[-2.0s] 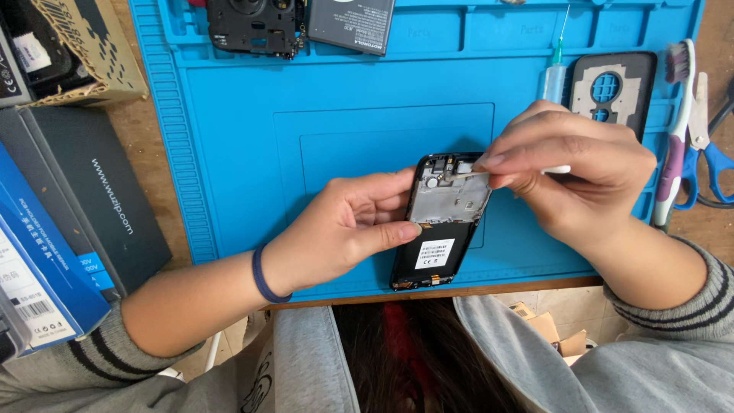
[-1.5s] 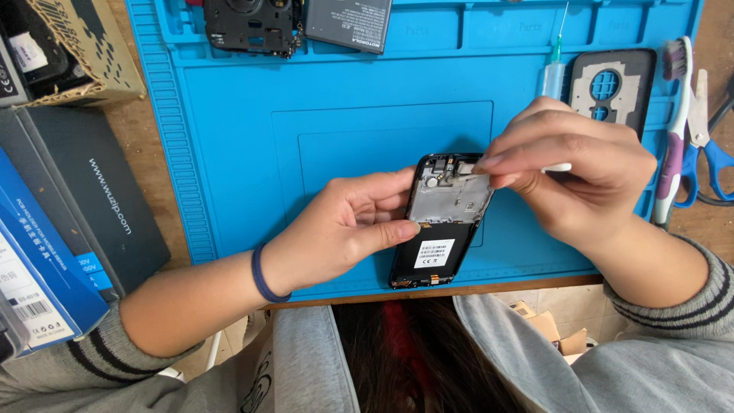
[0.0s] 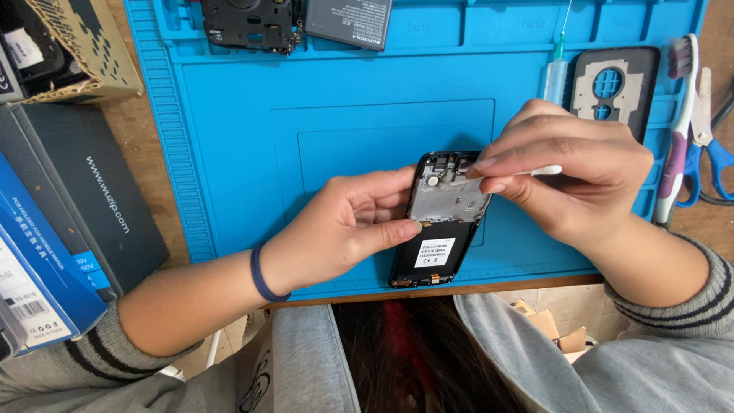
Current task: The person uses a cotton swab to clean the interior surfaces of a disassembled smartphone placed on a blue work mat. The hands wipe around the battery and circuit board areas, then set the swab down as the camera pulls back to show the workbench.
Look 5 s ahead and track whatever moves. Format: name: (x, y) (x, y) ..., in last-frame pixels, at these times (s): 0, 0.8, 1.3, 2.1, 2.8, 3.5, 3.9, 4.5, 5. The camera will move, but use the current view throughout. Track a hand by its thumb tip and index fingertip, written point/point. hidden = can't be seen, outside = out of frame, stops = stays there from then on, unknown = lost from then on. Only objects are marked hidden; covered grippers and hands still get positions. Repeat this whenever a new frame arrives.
white cotton swab: (502, 177) (506, 180) (510, 192) (507, 201) (502, 204) (506, 185) (509, 164) (509, 154) (508, 161)
right hand: (487, 189)/(487, 172) (496, 188)/(487, 181) (509, 179)/(491, 188) (520, 179)/(487, 195) (523, 197)/(481, 202) (508, 178)/(494, 193) (498, 171)/(501, 161) (495, 159)/(506, 151) (493, 169)/(501, 161)

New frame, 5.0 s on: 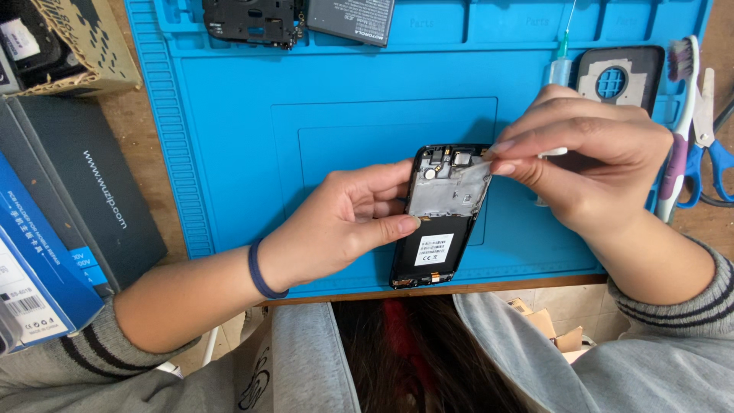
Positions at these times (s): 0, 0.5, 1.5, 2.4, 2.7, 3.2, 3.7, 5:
right hand: (494, 168)/(503, 159) (497, 157)/(512, 147) (486, 164)/(500, 157) (514, 144)/(505, 165) (505, 162)/(498, 166) (497, 171)/(500, 150) (496, 161)/(501, 147) (505, 153)/(509, 156)

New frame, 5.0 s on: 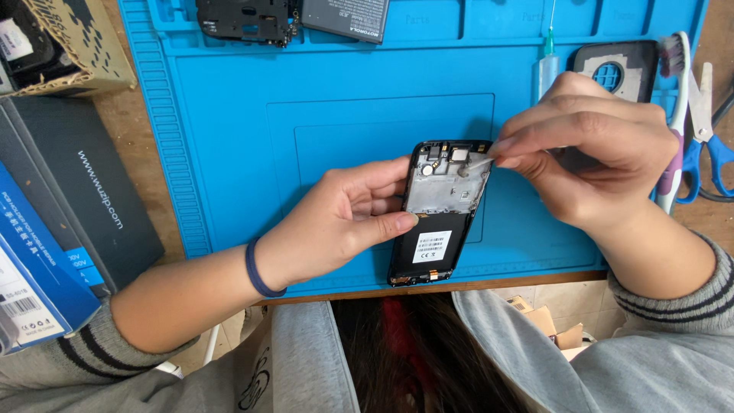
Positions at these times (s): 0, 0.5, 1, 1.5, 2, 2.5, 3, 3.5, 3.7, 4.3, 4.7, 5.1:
white cotton swab: (509, 155) (503, 163) (515, 174) (496, 177) (484, 173) (482, 163) (464, 174) (461, 173) (461, 174) (451, 170) (449, 171) (442, 168)
left hand: (414, 229)/(431, 165) (413, 228)/(428, 164) (414, 228)/(433, 165) (413, 228)/(431, 165) (413, 220)/(430, 159) (407, 206)/(406, 142) (409, 208)/(403, 134) (414, 216)/(415, 135) (409, 212)/(409, 128) stops
right hand: (501, 149)/(505, 152) (507, 150)/(499, 168) (526, 176)/(517, 180) (506, 156)/(490, 177) (497, 160)/(476, 176) (480, 158)/(478, 170) (457, 178)/(446, 171) (462, 175)/(464, 168) (465, 174)/(469, 171) (457, 178)/(454, 168) (454, 181)/(453, 168) (448, 175)/(446, 165)

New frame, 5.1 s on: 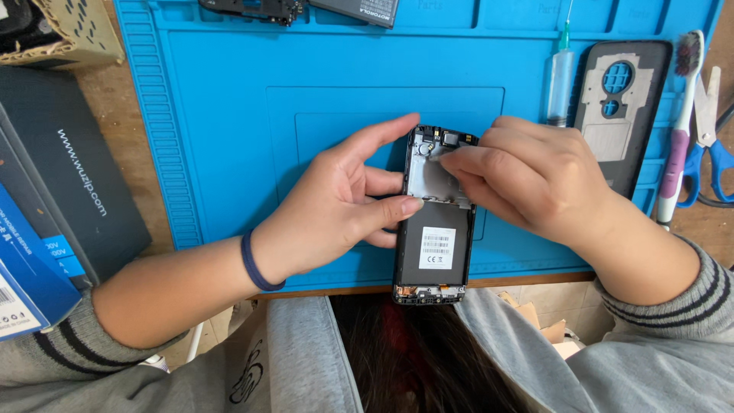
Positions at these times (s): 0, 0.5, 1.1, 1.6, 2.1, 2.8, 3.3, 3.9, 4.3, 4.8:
opened smartphone chassis: (437, 213) (436, 214) (437, 214) (442, 212) (441, 213) (445, 208) (435, 174) (438, 175) (436, 190) (438, 176)
white cotton swab: (453, 163) (447, 164) (446, 165) (451, 161) (449, 161) (471, 164) (527, 141) (461, 195) (453, 208) (448, 210)
left hand: (419, 208)/(418, 123) (417, 208)/(418, 126) (418, 211)/(420, 128) (421, 209)/(422, 126) (420, 210)/(420, 126) (424, 208)/(421, 125) (419, 204)/(390, 93) (433, 233)/(385, 204) (433, 255)/(407, 222) (432, 237)/(405, 181)
right hand: (458, 170)/(457, 159) (453, 171)/(450, 160) (450, 171)/(448, 160) (457, 168)/(449, 160) (453, 167)/(449, 159) (472, 164)/(469, 161) (512, 137)/(499, 135) (459, 201)/(460, 192) (454, 218)/(455, 204) (461, 221)/(446, 206)

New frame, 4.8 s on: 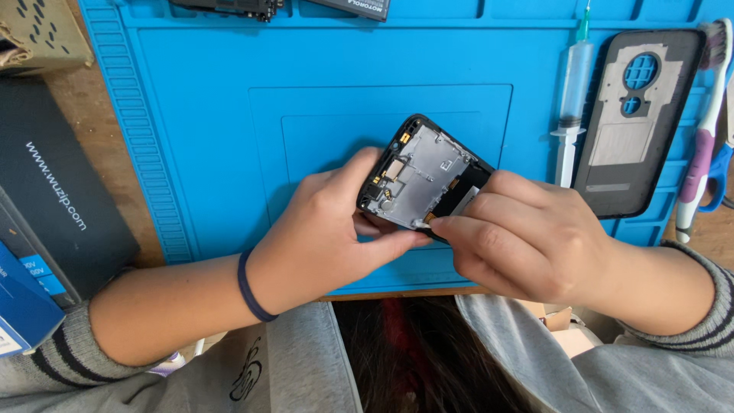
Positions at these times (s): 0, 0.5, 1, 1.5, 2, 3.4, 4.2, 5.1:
white cotton swab: (445, 226) (462, 213) (504, 190) (504, 177) (500, 187) (467, 190) (472, 180) (470, 188)
left hand: (428, 250)/(400, 191) (430, 245)/(412, 122) (423, 241)/(428, 123) (423, 243)/(428, 125) (421, 244)/(431, 126) (424, 246)/(427, 127) (426, 244)/(426, 126) (426, 243)/(421, 124)
right hand: (459, 239)/(443, 221) (466, 218)/(465, 217) (530, 186)/(505, 189) (511, 194)/(524, 183) (541, 172)/(524, 168) (477, 184)/(481, 175) (483, 176)/(485, 172) (485, 185)/(494, 174)

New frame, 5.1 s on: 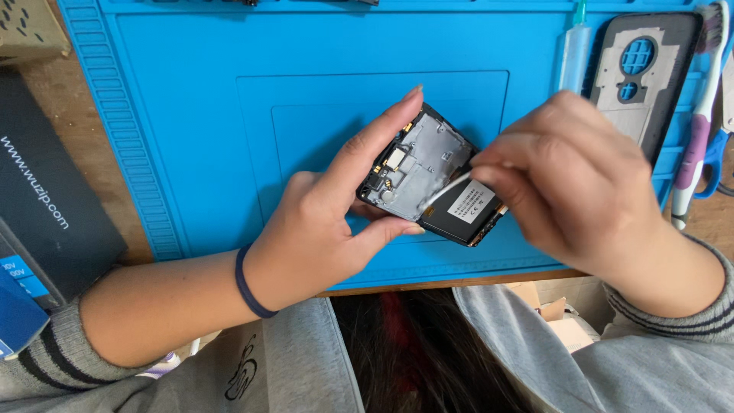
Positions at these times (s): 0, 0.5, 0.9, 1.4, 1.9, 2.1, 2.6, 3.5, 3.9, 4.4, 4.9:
white cotton swab: (464, 178) (467, 187) (465, 181) (477, 176) (472, 180) (465, 196) (476, 151) (453, 167) (461, 161) (472, 158) (478, 155)
left hand: (420, 235)/(414, 112) (422, 234)/(418, 114) (423, 236)/(416, 114) (422, 237)/(417, 116) (422, 237)/(415, 117) (416, 238)/(418, 117) (403, 211)/(404, 97) (409, 190)/(406, 191) (402, 186)/(402, 187) (411, 194)/(400, 200) (399, 244)/(405, 92)
right hand: (480, 174)/(489, 163) (491, 175)/(492, 175) (483, 170)/(485, 171) (493, 160)/(498, 166) (494, 163)/(489, 169) (489, 181)/(481, 187) (507, 135)/(497, 146) (488, 160)/(473, 152) (499, 149)/(484, 143) (510, 139)/(493, 142) (514, 143)/(497, 146)

